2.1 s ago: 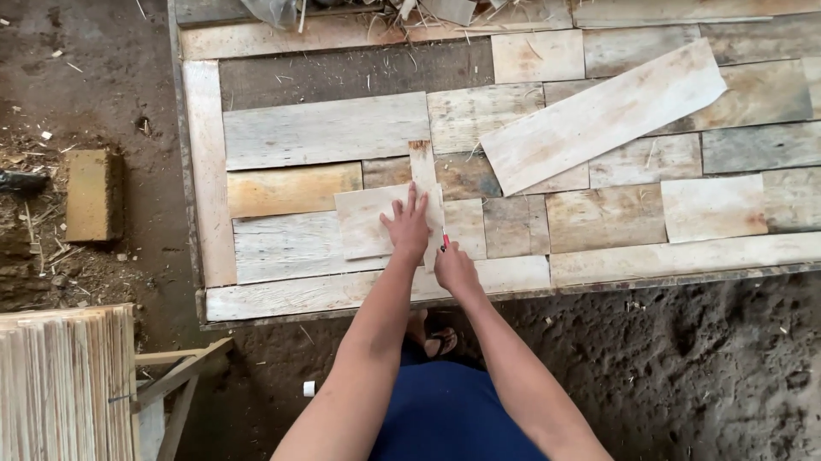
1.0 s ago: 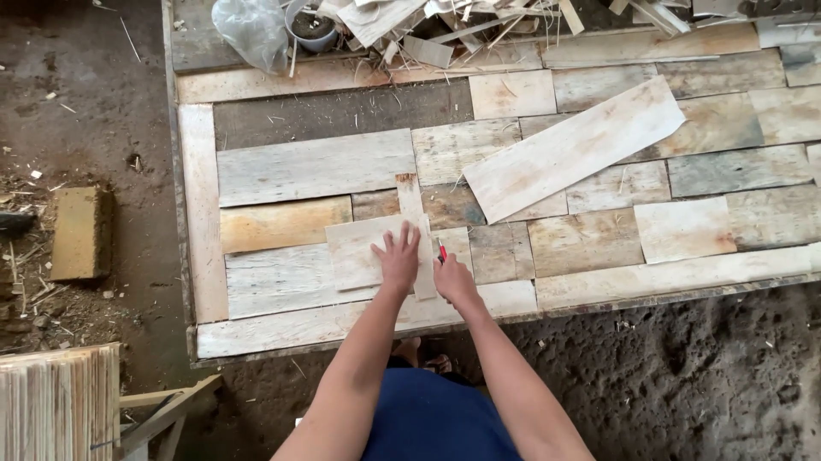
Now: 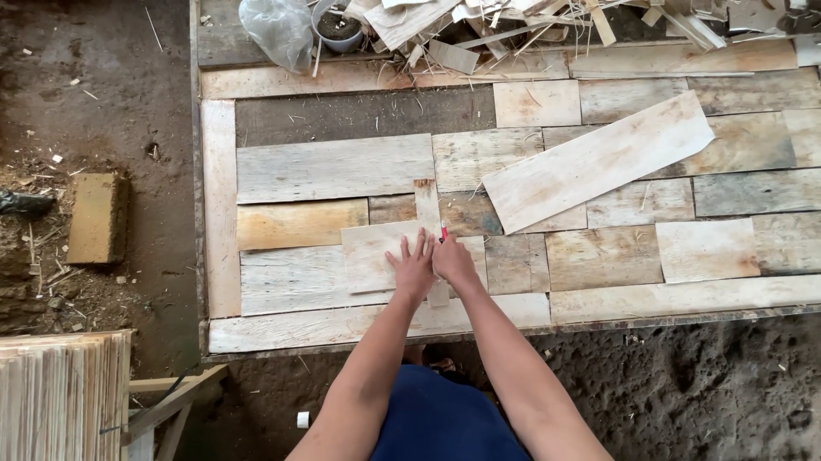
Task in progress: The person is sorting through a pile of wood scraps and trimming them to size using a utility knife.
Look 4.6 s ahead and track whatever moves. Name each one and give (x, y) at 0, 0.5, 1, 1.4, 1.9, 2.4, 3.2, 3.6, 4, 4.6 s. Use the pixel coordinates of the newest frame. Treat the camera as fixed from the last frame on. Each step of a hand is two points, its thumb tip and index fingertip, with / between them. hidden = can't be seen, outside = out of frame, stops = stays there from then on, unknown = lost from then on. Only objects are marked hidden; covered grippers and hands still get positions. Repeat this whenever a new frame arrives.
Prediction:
red utility knife: (444, 233) (449, 273) (454, 290) (456, 258) (445, 229) (448, 257) (464, 297) (455, 277) (521, 271) (531, 270)
narrow wood strip with brown tip: (431, 242) (431, 237) (432, 237) (431, 239) (431, 237) (432, 237) (433, 241) (436, 239) (513, 227) (526, 239)
left hand: (436, 279)/(432, 238) (433, 275)/(431, 235) (436, 276)/(431, 233) (434, 277)/(431, 233) (434, 276)/(432, 235) (434, 272)/(432, 233) (435, 274)/(432, 232) (434, 259)/(424, 225) (424, 256)/(418, 216) (425, 236)/(426, 232)
right hand: (439, 242)/(449, 245) (442, 279)/(451, 287) (448, 298)/(455, 303) (449, 265)/(456, 273) (439, 236)/(449, 242) (441, 265)/(449, 273) (446, 300)/(456, 308) (433, 299)/(457, 285) (490, 283)/(521, 276) (517, 270)/(535, 263)

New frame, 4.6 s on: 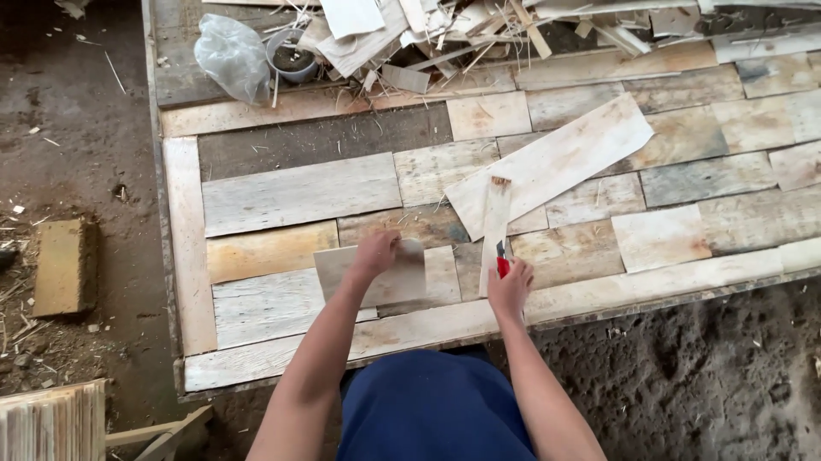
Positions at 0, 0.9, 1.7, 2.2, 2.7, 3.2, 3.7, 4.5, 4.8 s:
red utility knife: (502, 265) (531, 306) stops
small rectangular veneer sheet: (372, 274) (424, 279) (400, 262) (397, 261) (403, 260) (404, 272) (411, 274) (399, 256) (390, 256)
left hand: (398, 246)/(399, 243) (435, 243)/(443, 234) (402, 214)/(400, 207) (400, 212)/(399, 205) (406, 214)/(403, 206) (431, 228)/(429, 220) (431, 229)/(431, 221) (401, 205)/(398, 199) (395, 207)/(392, 202)
right hand: (489, 269)/(506, 259) (468, 225)/(463, 231) (466, 248)/(465, 253) (465, 247)/(463, 252) (470, 238)/(464, 243) (451, 231)/(453, 226) (453, 229)/(455, 225) (469, 234)/(467, 242) (462, 241)/(461, 247)

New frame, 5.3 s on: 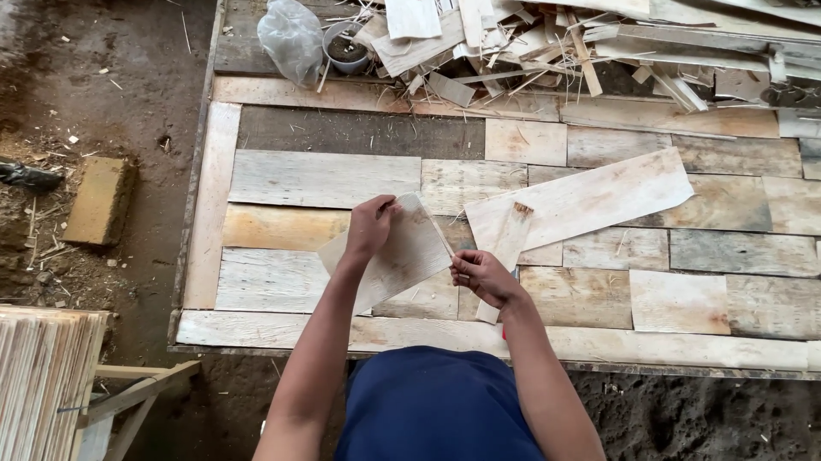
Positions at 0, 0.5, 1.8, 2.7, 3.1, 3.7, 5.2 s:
red utility knife: (505, 328) (505, 328) (505, 328) (505, 328) (505, 328) (518, 297) (378, 196)
small rectangular veneer sheet: (386, 254) (379, 251) (386, 265) (403, 276) (411, 281) (375, 252) (370, 258)
left hand: (399, 207)/(398, 201) (398, 204)/(396, 199) (424, 229)/(426, 222) (429, 243)/(431, 231) (434, 246)/(438, 234) (409, 266)/(414, 264) (406, 283)/(403, 237)
right hand: (453, 258)/(450, 264) (451, 260)/(452, 261) (442, 233)/(445, 230) (454, 238)/(451, 239) (461, 229)/(455, 237) (501, 314)/(521, 308) (416, 247)/(425, 260)

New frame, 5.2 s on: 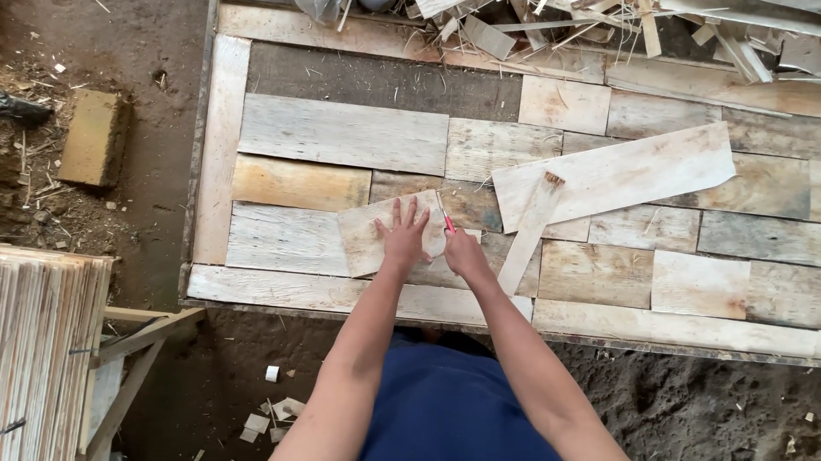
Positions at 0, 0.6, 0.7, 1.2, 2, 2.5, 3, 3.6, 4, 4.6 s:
red utility knife: (449, 225) (447, 228) (447, 229) (450, 243) (457, 262) (468, 271) (472, 244) (503, 235) (509, 218) (465, 209)
small rectangular veneer sheet: (391, 233) (391, 234) (391, 234) (389, 234) (392, 234) (393, 234) (397, 240) (411, 225) (386, 226) (373, 221)
thin veneer sliver: hidden hidden hidden hidden (454, 221) (454, 221) (454, 221) (454, 221) (454, 221) (452, 204)
right hand: (446, 232)/(453, 243) (445, 236)/(452, 248) (444, 237)/(451, 249) (447, 250)/(453, 262) (453, 270)/(459, 282) (467, 277)/(470, 289) (452, 255)/(458, 257) (476, 232)/(479, 235) (479, 217)/(485, 219) (451, 226)/(458, 224)

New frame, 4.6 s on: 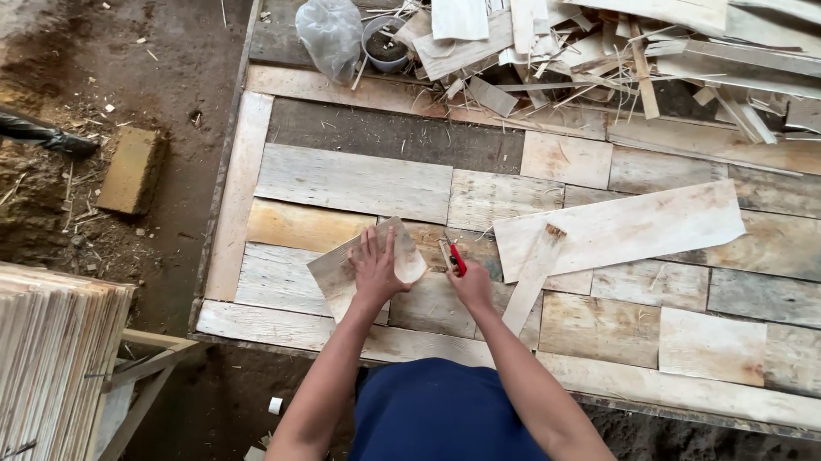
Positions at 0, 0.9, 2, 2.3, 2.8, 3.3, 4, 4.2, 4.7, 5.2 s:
red utility knife: (457, 260) (447, 282) (445, 287) (458, 280) (449, 265) (456, 266) (474, 268) (474, 273) (449, 304) (455, 304)
small rectangular veneer sheet: (367, 268) (377, 254) (374, 254) (375, 258) (376, 259) (383, 258) (405, 295) (400, 302) (401, 308) (405, 308)
thin veneer sliver: (445, 255) (457, 216) stops
left hand: (410, 287)/(390, 228) (416, 276)/(403, 223) (417, 273)/(400, 222) (417, 277)/(402, 223) (419, 281)/(402, 219) (425, 281)/(403, 218) (401, 262)/(376, 239) (380, 272)/(376, 262) (376, 293)/(371, 277) (380, 297)/(372, 278)
right hand: (445, 275)/(452, 273) (442, 290)/(453, 296) (441, 300)/(452, 305) (446, 290)/(455, 294) (437, 270)/(437, 270) (442, 272)/(443, 270) (453, 265)/(459, 266) (451, 269)/(457, 269) (430, 307)/(436, 304) (438, 307)/(444, 303)

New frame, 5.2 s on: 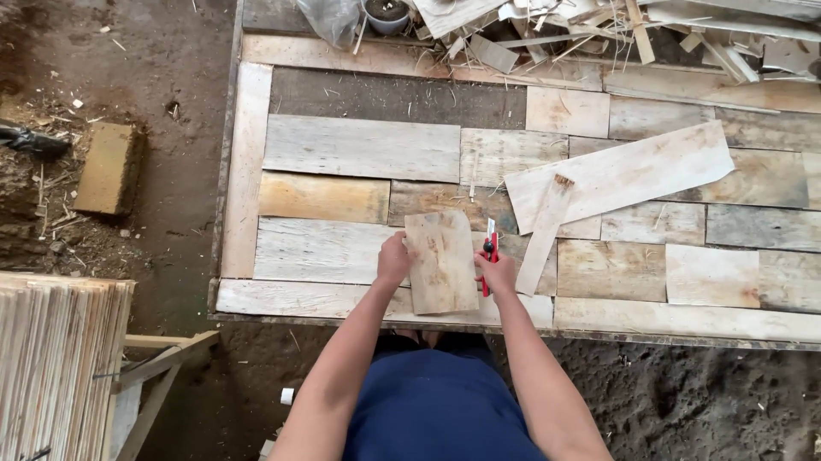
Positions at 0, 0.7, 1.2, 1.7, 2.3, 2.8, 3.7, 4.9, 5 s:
red utility knife: (489, 254) (454, 220) (451, 217) (450, 217) (451, 215) (451, 221) (456, 244) (461, 268) (463, 271)
small rectangular veneer sheet: (441, 262) (442, 257) (443, 253) (442, 252) (441, 251) (441, 251) (442, 245) (444, 253) (446, 252)
left hand: (416, 254)/(405, 237) (436, 261)/(437, 228) (438, 257)/(438, 225) (438, 256)/(437, 225) (436, 255)/(434, 224) (436, 256)/(434, 223) (438, 251)/(435, 219) (442, 279)/(442, 243) (443, 279)/(443, 242)
right hand: (473, 258)/(477, 255) (448, 226)/(459, 226) (445, 225)/(455, 228) (442, 224)/(453, 228) (442, 224)/(455, 228) (445, 231)/(456, 233) (453, 255)/(463, 259) (456, 278)/(465, 280) (457, 282)/(466, 283)

